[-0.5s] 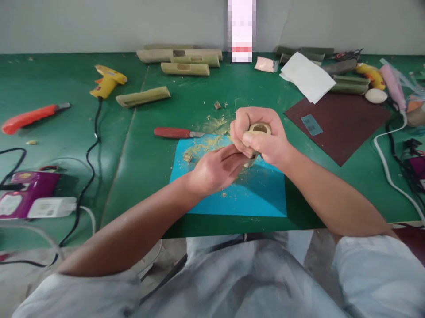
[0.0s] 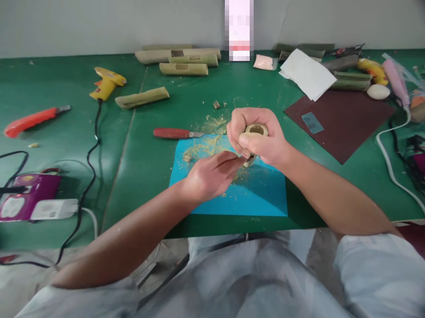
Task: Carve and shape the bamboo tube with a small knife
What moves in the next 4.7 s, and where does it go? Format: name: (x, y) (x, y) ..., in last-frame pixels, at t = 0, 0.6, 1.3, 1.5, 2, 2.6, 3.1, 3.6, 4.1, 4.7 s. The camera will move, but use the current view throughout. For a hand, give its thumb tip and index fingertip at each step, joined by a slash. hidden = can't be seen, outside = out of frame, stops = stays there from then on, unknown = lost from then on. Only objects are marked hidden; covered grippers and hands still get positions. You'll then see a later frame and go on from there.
right hand: (237, 143)/(249, 144) (236, 141)/(249, 143) (227, 143)/(245, 142) (235, 141)/(251, 144) (232, 140)/(246, 143) (233, 140)/(251, 142) (231, 140)/(247, 142) (232, 139)/(246, 141) stops

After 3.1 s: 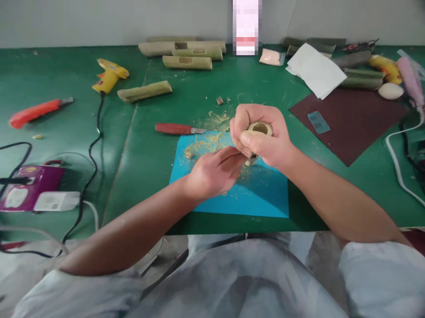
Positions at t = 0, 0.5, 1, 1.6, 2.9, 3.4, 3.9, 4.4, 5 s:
hollow bamboo tube with cut-out: (258, 137) (256, 135) (258, 136) (257, 136) (255, 136) (257, 138) (260, 133) (258, 134) (267, 129)
right hand: (230, 138)/(248, 141) (232, 137)/(247, 139) (234, 139)/(249, 140) (235, 136)/(250, 138) (232, 138)/(249, 139) (236, 138)/(249, 140) (236, 138)/(251, 140) (236, 133)/(249, 137) (240, 128)/(258, 131)

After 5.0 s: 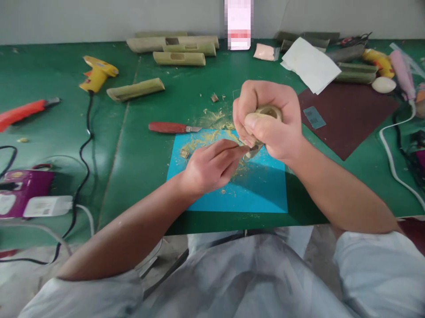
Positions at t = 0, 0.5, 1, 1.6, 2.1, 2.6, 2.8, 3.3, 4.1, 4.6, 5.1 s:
hollow bamboo tube with cut-out: (264, 125) (256, 128) (259, 125) (250, 133) (253, 127) (231, 133) (240, 139) (232, 119) (241, 128) (250, 125) (255, 126)
small dark carving knife: (242, 147) (242, 149) (241, 144) (220, 131) (223, 131) (219, 125) (232, 134) (189, 127) (223, 142) (229, 146) (234, 148)
left hand: (238, 158)/(249, 152) (239, 158)/(248, 154) (236, 152)/(245, 149) (218, 135)/(222, 133) (235, 149)/(231, 139) (223, 144)/(226, 135) (231, 152)/(234, 146) (203, 157)/(201, 135) (219, 147)/(225, 145) (222, 150)/(229, 150) (228, 152)/(235, 149)
right hand: (237, 124)/(255, 127) (232, 130)/(250, 133) (238, 120)/(254, 130) (277, 85)/(262, 100) (286, 66)/(259, 84) (239, 129)/(240, 117) (241, 146)/(240, 137) (231, 138)/(237, 126) (225, 128)/(225, 117) (229, 111)/(233, 121) (232, 109)/(233, 111)

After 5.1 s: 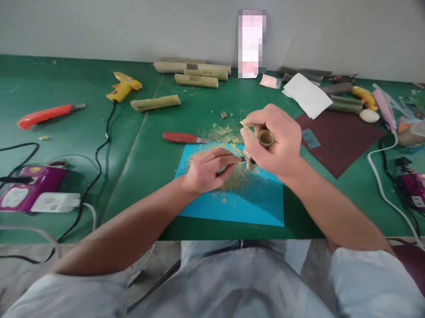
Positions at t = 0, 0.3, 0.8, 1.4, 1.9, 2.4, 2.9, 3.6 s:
small dark carving knife: (239, 161) (247, 158) (246, 157) (248, 160) hidden hidden hidden hidden
left hand: (234, 164)/(240, 161) (243, 165)/(249, 162) (242, 164)/(251, 160) (242, 166)/(251, 164) (244, 168)/(251, 168) (240, 169)/(250, 171) (238, 169)/(250, 167) (238, 168)/(251, 166)
right hand: (243, 131)/(244, 131) (242, 121)/(255, 139) (241, 117)/(248, 128) (242, 124)/(260, 143) (241, 132)/(259, 147) (241, 130)/(259, 146) (241, 133)/(259, 146) (241, 135)/(260, 148)

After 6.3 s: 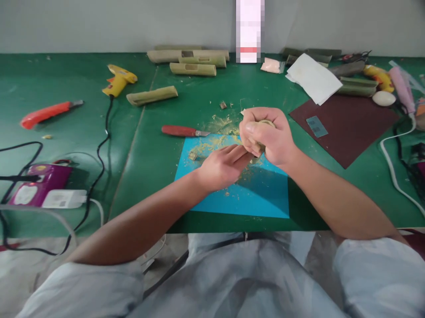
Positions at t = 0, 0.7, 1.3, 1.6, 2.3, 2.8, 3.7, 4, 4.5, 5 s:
right hand: (234, 123)/(257, 140) (239, 129)/(258, 141) (237, 126)/(258, 140) (237, 127)/(258, 140) (238, 127)/(260, 141) (240, 112)/(256, 137) (240, 118)/(256, 139) (240, 120)/(256, 139) (238, 115)/(258, 138) (240, 120)/(259, 141)

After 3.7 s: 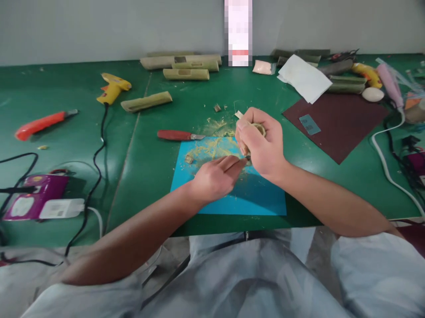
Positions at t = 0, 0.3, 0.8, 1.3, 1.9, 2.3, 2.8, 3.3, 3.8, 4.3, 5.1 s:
right hand: (232, 117)/(250, 137) (233, 119)/(250, 138) (231, 115)/(251, 136) (233, 119)/(253, 139) (234, 129)/(255, 139) (226, 128)/(254, 137) (226, 124)/(252, 137) (233, 130)/(254, 139) stops

